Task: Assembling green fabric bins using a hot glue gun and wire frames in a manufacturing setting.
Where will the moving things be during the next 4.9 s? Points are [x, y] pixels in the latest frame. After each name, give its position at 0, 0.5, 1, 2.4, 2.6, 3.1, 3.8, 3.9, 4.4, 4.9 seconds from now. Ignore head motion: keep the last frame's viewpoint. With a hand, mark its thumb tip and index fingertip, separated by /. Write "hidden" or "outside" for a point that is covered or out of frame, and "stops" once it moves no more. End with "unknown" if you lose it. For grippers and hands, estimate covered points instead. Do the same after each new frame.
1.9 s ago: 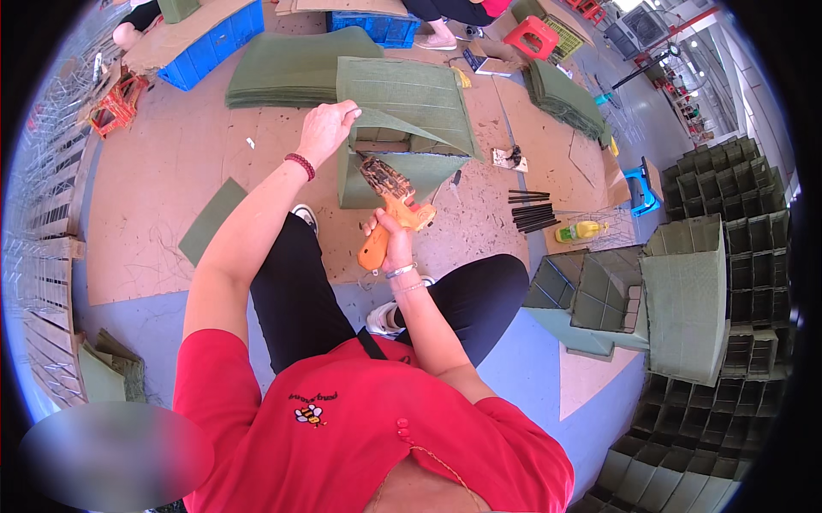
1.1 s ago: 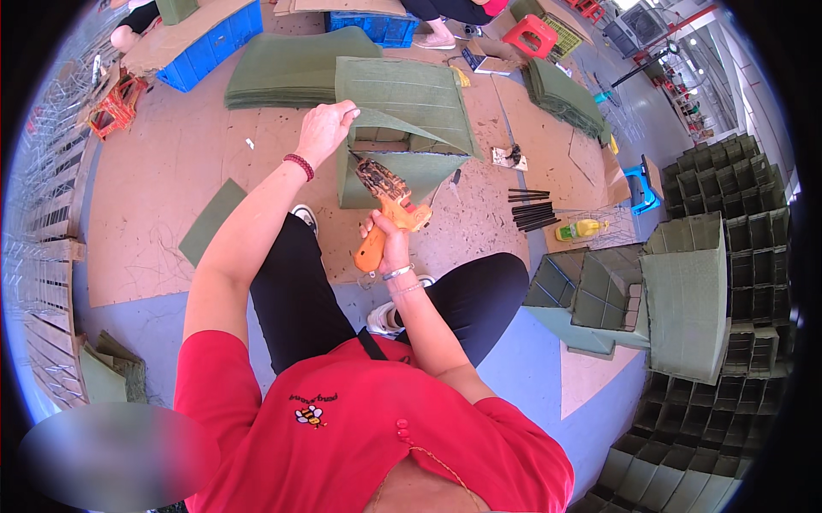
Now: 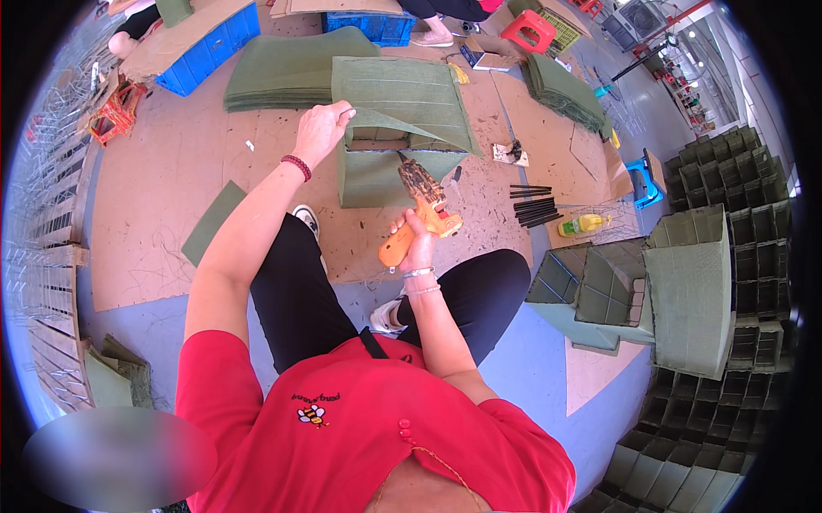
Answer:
orange hot glue gun: [424, 210] [447, 217] [530, 217] [468, 245] stops
left hand: [350, 112]/[348, 114] [351, 119]/[350, 117] [335, 147]/[342, 141] [410, 165]/[421, 178] [424, 160]/[433, 172] [435, 160]/[440, 170] [433, 167]/[433, 178] [433, 166]/[433, 177] [434, 165]/[435, 175] [422, 161]/[425, 171]
right hand: [409, 212]/[411, 210] [436, 223]/[436, 216] [529, 215]/[523, 204] [491, 180]/[463, 185] [489, 163]/[464, 172] [469, 161]/[465, 168] [461, 166]/[458, 166] [461, 165]/[458, 165] [447, 166]/[445, 168] [447, 168]/[439, 169]

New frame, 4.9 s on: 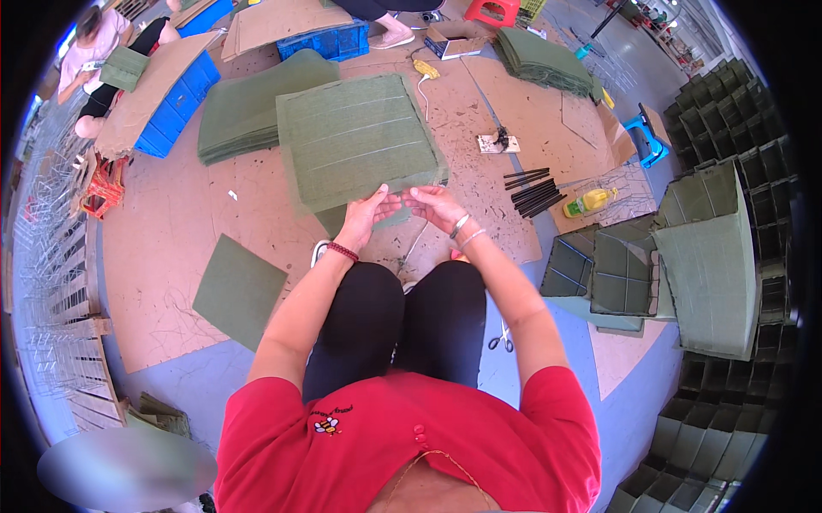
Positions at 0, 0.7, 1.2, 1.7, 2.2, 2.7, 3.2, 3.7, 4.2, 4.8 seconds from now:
left hand: [386, 187]/[394, 195] [385, 187]/[391, 197] [373, 187]/[380, 195] [368, 193]/[373, 198] [347, 194]/[355, 203] [349, 196]/[356, 205] [327, 203]/[334, 216] [319, 205]/[327, 216] [316, 204]/[324, 211] [312, 207]/[319, 212]
right hand: [416, 187]/[410, 189] [396, 186]/[397, 188] [390, 188]/[393, 193] [379, 190]/[384, 195] [358, 196]/[359, 200] [359, 194]/[360, 200] [338, 200]/[341, 206] [332, 202]/[333, 209] [331, 203]/[333, 209] [427, 179]/[419, 185]

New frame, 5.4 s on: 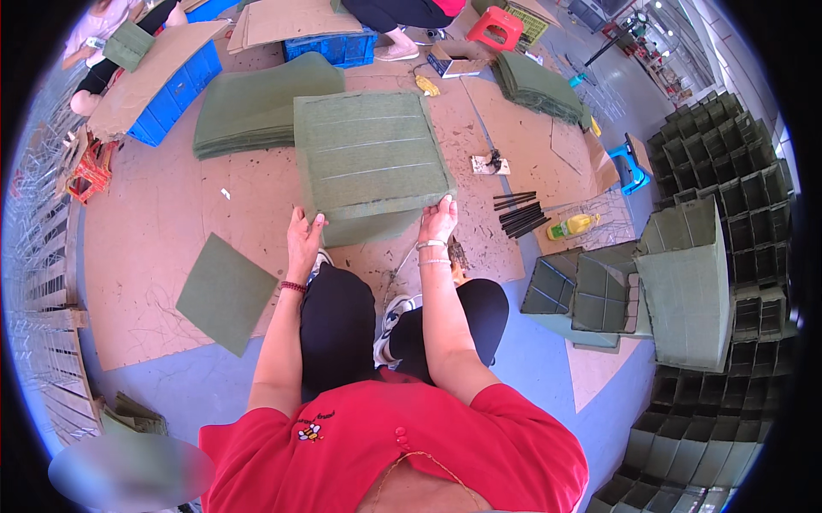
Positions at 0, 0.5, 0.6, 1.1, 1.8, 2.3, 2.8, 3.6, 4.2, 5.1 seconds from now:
orange hot glue gun: [459, 264] [459, 264] [459, 264] [459, 264] [459, 264] [485, 271] [459, 250] [504, 148] [511, 165] [512, 222]
green fabric bin: [371, 159] [372, 159] [371, 159] [375, 156] [383, 153] [400, 156] [369, 153] [381, 154] [383, 156] [381, 162]
left hand: [321, 216]/[322, 224] [329, 196]/[339, 205] [312, 171]/[323, 184] [327, 167]/[330, 177] [285, 156]/[280, 158] [297, 175]/[287, 168] [412, 226]/[432, 208] [404, 221]/[423, 209] [405, 219]/[422, 208] [395, 218]/[419, 207]
right hand: [449, 194]/[445, 193] [468, 162]/[453, 163] [463, 167]/[450, 169] [455, 159]/[448, 153] [425, 230]/[419, 231] [437, 282]/[449, 274] [455, 276]/[461, 270] [475, 169]/[484, 167] [477, 188]/[487, 183] [475, 224]/[487, 213]

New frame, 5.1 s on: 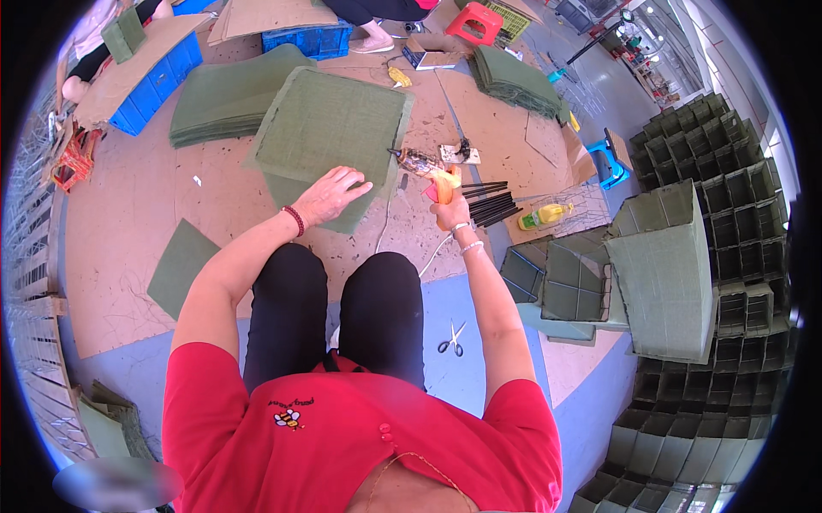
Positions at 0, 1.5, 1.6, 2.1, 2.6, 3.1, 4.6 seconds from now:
orange hot glue gun: [435, 176] [425, 216] [433, 213] [432, 176] [440, 131] [438, 150] [478, 234]
green fabric bin: [333, 141] [329, 145] [331, 143] [330, 140] [329, 136] [328, 136] [357, 140]
left hand: [346, 196]/[369, 185] [345, 187]/[359, 181] [344, 187]/[359, 182] [344, 188]/[358, 182] [346, 190]/[359, 182] [347, 189]/[360, 181] [372, 174]/[382, 169]
right hand: [433, 206]/[446, 195] [426, 245]/[432, 235] [429, 244]/[434, 236] [426, 208]/[437, 202] [433, 159]/[445, 159] [433, 183]/[447, 177] [454, 243]/[468, 228]

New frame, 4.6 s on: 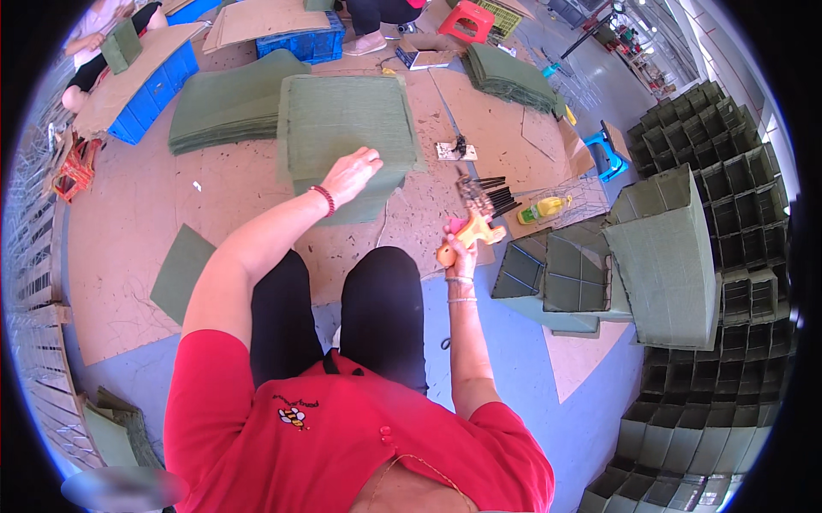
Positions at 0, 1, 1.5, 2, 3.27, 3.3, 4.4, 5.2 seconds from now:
orange hot glue gun: [471, 223] [333, 228] [327, 223] [328, 222] [345, 223] [345, 223] [368, 222] [380, 221]
left hand: [364, 171]/[374, 165] [287, 161]/[294, 156] stops
right hand: [450, 236]/[463, 220] [319, 235]/[317, 230] [310, 230]/[312, 225] [311, 231]/[312, 227] [330, 228]/[331, 224] [330, 228]/[331, 224] [352, 225]/[354, 221] [365, 223]/[366, 219]

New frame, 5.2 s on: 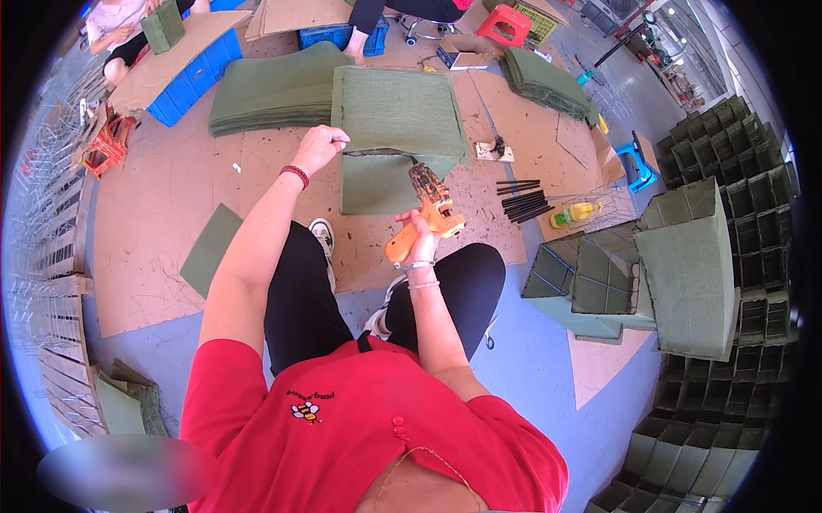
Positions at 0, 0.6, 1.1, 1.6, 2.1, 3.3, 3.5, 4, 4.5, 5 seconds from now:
orange hot glue gun: [429, 212] [432, 213] [433, 212] [436, 211] [458, 200] [457, 204] [462, 206] [474, 207] [489, 206] [488, 205]
left hand: [341, 144]/[346, 140] [354, 158]/[361, 147] [386, 148]/[386, 149] [385, 144]/[385, 145] [384, 144]/[387, 143] [386, 145]/[387, 145] [385, 144]/[388, 143] [386, 142]/[388, 140] stops
right hand: [415, 211]/[416, 208] [417, 211]/[419, 209] [417, 210]/[417, 206] [422, 209]/[422, 207] [447, 197]/[445, 196] [453, 207]/[449, 201] [458, 207]/[453, 202] [463, 207]/[461, 204] [476, 204]/[476, 202] [477, 203]/[476, 202]

